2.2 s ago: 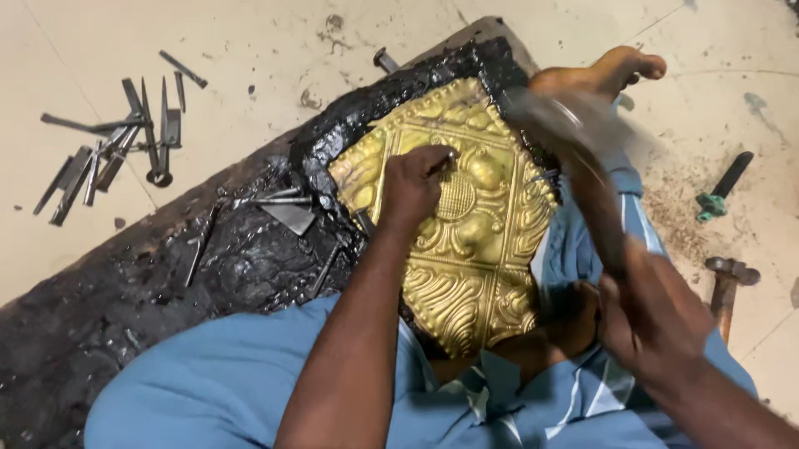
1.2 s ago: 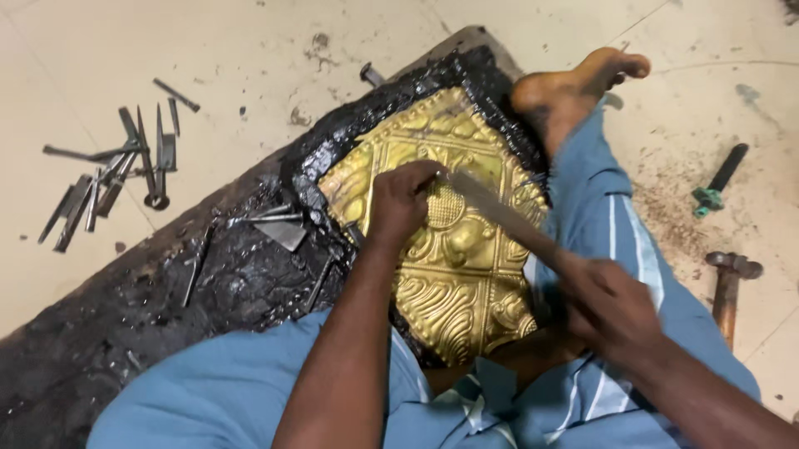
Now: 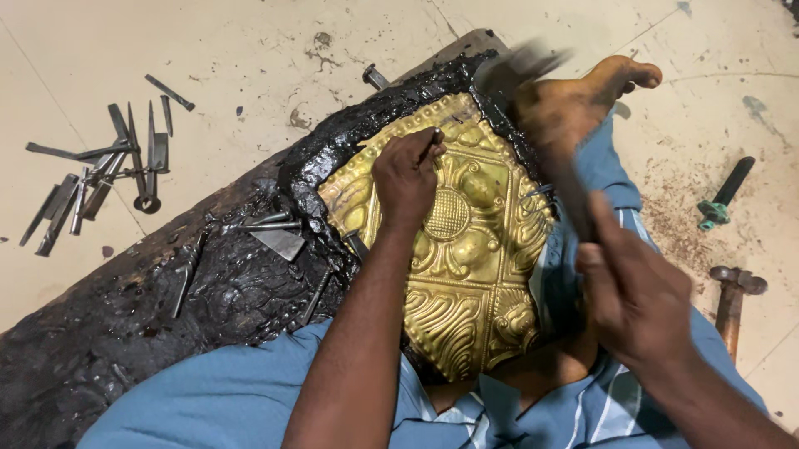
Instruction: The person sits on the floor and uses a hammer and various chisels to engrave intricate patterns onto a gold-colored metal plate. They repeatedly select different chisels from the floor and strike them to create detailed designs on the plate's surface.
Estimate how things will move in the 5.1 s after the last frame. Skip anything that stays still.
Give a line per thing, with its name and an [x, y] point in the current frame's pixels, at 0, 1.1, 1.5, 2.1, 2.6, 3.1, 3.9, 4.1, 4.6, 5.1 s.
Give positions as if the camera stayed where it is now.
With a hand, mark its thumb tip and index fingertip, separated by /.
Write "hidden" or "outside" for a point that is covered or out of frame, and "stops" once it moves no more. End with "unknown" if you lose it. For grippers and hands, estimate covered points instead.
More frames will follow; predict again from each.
wooden-handled chasing hammer: [564, 175] [637, 162] [523, 187] [527, 186] [557, 187] [515, 193] [608, 201] [530, 195] [512, 220] [598, 217]
slim steel chisel: [432, 143] [433, 153] [435, 152] [430, 157] [438, 157] [434, 161] [437, 166] [438, 172] [434, 176] [439, 172]
left hand: [442, 141]/[437, 136] [434, 146]/[441, 138] [437, 151]/[440, 143] [434, 157]/[439, 146] [435, 164]/[438, 151] [439, 161]/[444, 143] [439, 171]/[443, 153] [443, 167]/[448, 153] [436, 170]/[450, 161] [440, 177]/[449, 169]
right hand: [592, 257]/[606, 210] [575, 243]/[578, 201] [567, 249]/[576, 201] [554, 266]/[557, 213] [579, 261]/[585, 218] [565, 280]/[563, 232] [580, 277]/[597, 237] [572, 272]/[577, 231] [566, 287]/[568, 247] [589, 290]/[608, 259]

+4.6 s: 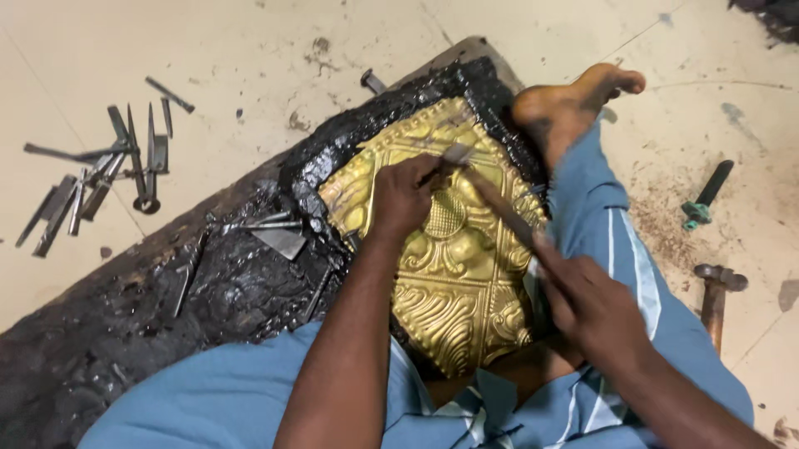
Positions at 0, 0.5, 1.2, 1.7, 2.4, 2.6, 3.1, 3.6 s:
wooden-handled chasing hammer: [509, 215] [592, 210] [508, 221] [551, 231] [532, 293] [490, 331] [484, 317] [483, 305]
slim steel chisel: [433, 173] [438, 169] [433, 180] [436, 178] [323, 119] [316, 120] [326, 127] [253, 226]
left hand: [435, 167]/[449, 158] [439, 174]/[448, 166] [432, 178]/[451, 167] [432, 178]/[448, 167] [342, 121]/[337, 109] [335, 122]/[330, 117] [345, 126]/[332, 103] [273, 231]/[256, 213]
right hand: [562, 279]/[564, 239] [585, 282]/[602, 250] [569, 286]/[573, 254] [567, 296]/[566, 260] [547, 339]/[547, 311] [514, 346]/[508, 322] [519, 352]/[509, 332] [523, 355]/[507, 340]

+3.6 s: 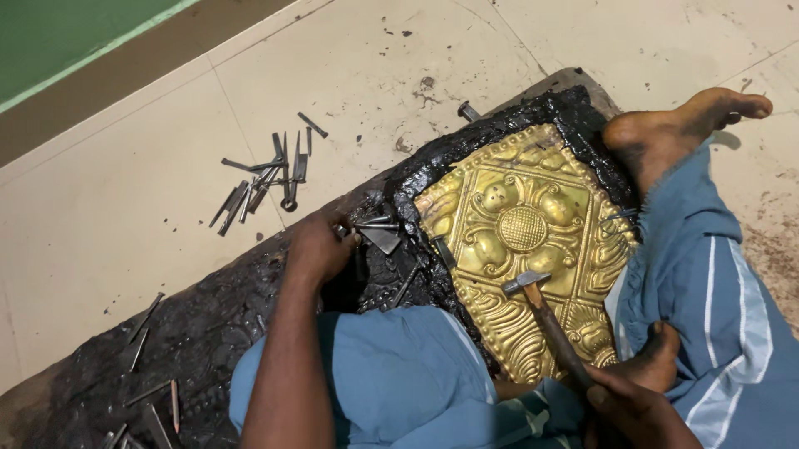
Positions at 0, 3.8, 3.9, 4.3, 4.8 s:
wooden-handled chasing hammer: [556, 337] hidden hidden [573, 325] [598, 232]
slim steel chisel: [345, 232] [332, 252] stops
short dark steel punch: hidden [250, 190] [253, 177] [394, 149] [472, 159]
left hand: [358, 237]/[348, 223] [256, 200]/[250, 194] [257, 192]/[252, 184] [400, 141]/[399, 128] [484, 173]/[478, 161]

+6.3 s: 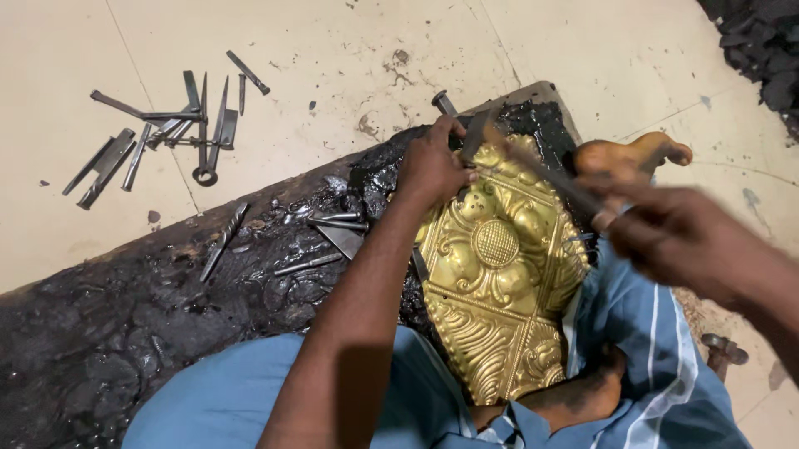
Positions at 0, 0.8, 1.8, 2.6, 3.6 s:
wooden-handled chasing hammer: [549, 175] [741, 48] [619, 32] [499, 59] [686, 137]
short dark steel punch: [467, 165] [461, 159] [447, 162] [439, 175] [398, 179]
left hand: [477, 174]/[460, 132] [471, 171]/[444, 133] [461, 170]/[420, 136] [451, 178]/[402, 152] [423, 179]/[405, 173]
right hand: [635, 207]/[618, 168] [655, 180]/[659, 190] [610, 170]/[603, 123] [602, 168]/[577, 114] [699, 255]/[737, 169]

